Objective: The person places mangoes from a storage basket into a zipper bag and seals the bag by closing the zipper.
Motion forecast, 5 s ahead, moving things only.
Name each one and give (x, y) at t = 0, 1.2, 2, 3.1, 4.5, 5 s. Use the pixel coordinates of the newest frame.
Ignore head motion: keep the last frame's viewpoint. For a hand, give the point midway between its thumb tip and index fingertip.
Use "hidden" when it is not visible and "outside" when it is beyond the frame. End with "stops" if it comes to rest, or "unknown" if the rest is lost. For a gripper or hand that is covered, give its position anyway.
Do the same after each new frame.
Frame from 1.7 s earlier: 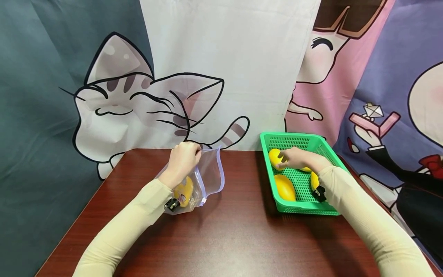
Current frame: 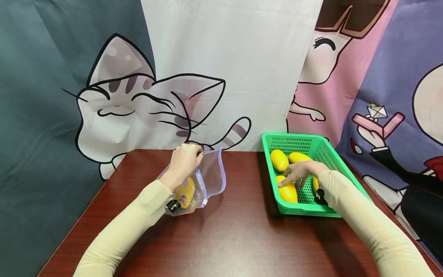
yellow mango: (287, 190) (291, 190) (286, 179) (287, 169) (282, 159) (276, 158)
right hand: (282, 182) (285, 183) (281, 172) (285, 166) (281, 155) (275, 154)

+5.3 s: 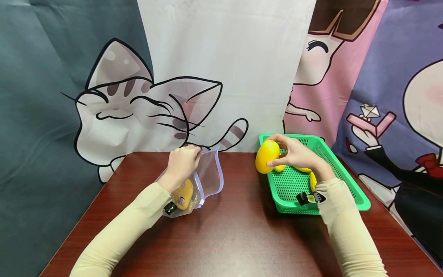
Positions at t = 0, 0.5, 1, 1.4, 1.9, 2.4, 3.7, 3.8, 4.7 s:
yellow mango: (267, 157) (258, 159) (252, 161) (247, 163) (241, 164) (236, 166) (220, 173) (218, 174) (196, 190)
right hand: (267, 154) (258, 156) (250, 160) (246, 162) (242, 165) (236, 167) (218, 176) (217, 177) (212, 171)

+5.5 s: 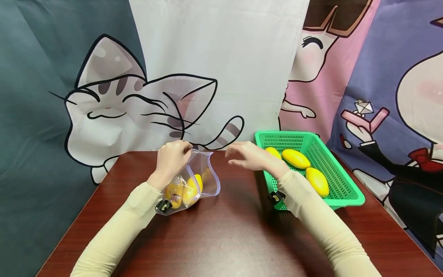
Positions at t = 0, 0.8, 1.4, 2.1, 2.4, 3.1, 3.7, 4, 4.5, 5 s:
right hand: (227, 160) (249, 153) (265, 153) (283, 159) (289, 161) (305, 168) (309, 177) (307, 177) stops

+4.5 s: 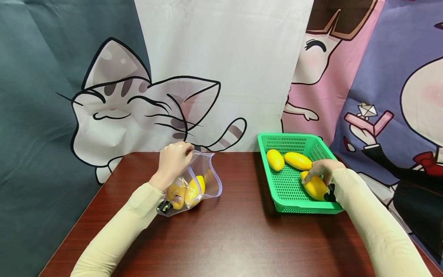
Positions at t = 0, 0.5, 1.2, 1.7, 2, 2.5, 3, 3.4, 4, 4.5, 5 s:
yellow mango: (315, 186) (314, 185) (302, 175) (298, 170) (295, 167) (290, 162) (283, 159) (278, 158) (268, 157) (255, 157) (242, 162)
right hand: (309, 179) (307, 178) (297, 166) (293, 164) (291, 163) (286, 158) (280, 155) (275, 154) (265, 154) (254, 154) (240, 160)

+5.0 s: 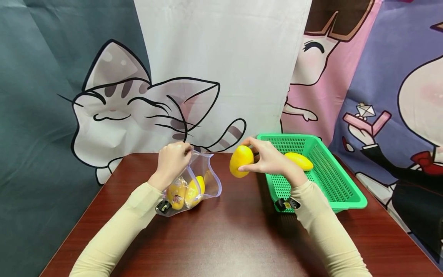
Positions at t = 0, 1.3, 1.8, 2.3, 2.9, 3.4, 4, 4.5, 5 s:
yellow mango: (242, 162) (221, 171) (214, 176) (209, 180) (206, 179) (193, 175) (187, 172) stops
right hand: (239, 160) (217, 173) (212, 178) (209, 181) (206, 183) (199, 175) (207, 172) (216, 169) (225, 165)

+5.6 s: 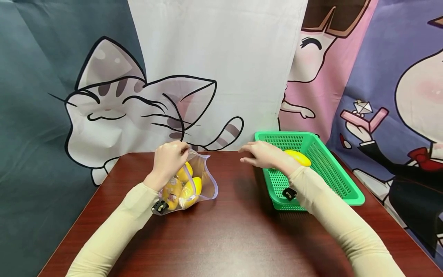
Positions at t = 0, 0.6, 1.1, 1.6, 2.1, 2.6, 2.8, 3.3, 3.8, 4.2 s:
right hand: (239, 158) (257, 152) (265, 151) (269, 151) (272, 154) (270, 154) (270, 154) (271, 162) stops

